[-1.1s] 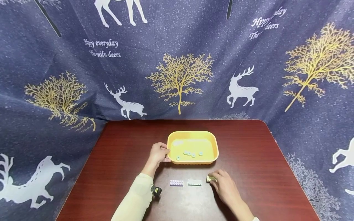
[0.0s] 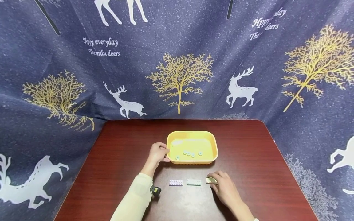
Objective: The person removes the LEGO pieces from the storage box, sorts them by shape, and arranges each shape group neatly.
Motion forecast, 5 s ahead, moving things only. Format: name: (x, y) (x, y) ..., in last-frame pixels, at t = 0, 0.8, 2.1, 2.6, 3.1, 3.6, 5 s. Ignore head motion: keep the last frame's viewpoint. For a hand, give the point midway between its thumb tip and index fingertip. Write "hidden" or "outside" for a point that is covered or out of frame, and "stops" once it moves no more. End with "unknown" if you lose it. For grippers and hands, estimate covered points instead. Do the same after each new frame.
right hand: (209, 182) (202, 163) (188, 148) (182, 147) (178, 145) (176, 144) (176, 148)

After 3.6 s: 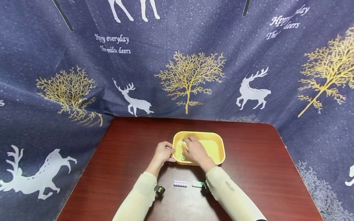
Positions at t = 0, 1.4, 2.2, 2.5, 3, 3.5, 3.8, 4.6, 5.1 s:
pale yellow rectangular LEGO brick: (182, 143) (182, 147) (186, 147) (187, 145) (190, 144) (195, 144) (198, 145) (209, 147) (216, 153)
right hand: (182, 144) (182, 148) (185, 147) (187, 145) (189, 144) (193, 145) (196, 146) (207, 149) (214, 154)

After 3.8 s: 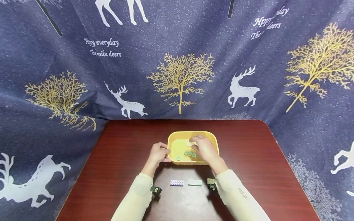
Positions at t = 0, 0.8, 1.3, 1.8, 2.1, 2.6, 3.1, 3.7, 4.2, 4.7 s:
pale yellow rectangular LEGO brick: (192, 144) (203, 146) (209, 151) (215, 159) (218, 163) (225, 167) (229, 174) (231, 177) stops
right hand: (190, 145) (201, 147) (207, 152) (214, 160) (217, 163) (224, 168) (228, 175) (230, 179) stops

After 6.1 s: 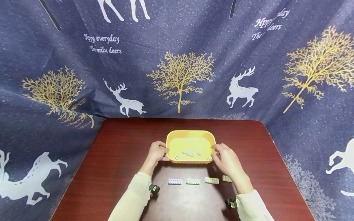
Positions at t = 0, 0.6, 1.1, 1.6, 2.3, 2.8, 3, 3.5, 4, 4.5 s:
right hand: (212, 152) (202, 151) (198, 151) (196, 151) (195, 153) (199, 154) (197, 152) (196, 150) (196, 152) (191, 159)

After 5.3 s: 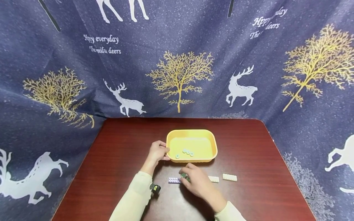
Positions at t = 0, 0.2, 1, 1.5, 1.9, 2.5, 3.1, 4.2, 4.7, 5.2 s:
green round LEGO piece: (184, 176) (182, 179) (178, 190) (177, 191) stops
right hand: (179, 177) (177, 181) (174, 193) (173, 195) (173, 196) (175, 187) (182, 167) (189, 151) (189, 153) (188, 155)

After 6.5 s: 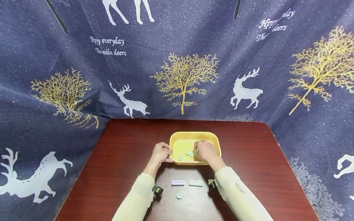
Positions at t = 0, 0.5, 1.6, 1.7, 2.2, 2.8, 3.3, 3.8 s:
green round LEGO piece: (196, 151) (198, 149) (194, 165) (194, 168) (194, 179) (192, 189) (192, 193) (192, 193)
right hand: (195, 152) (195, 151) (191, 168) (191, 171) (190, 181) (189, 193) (189, 197) (189, 198)

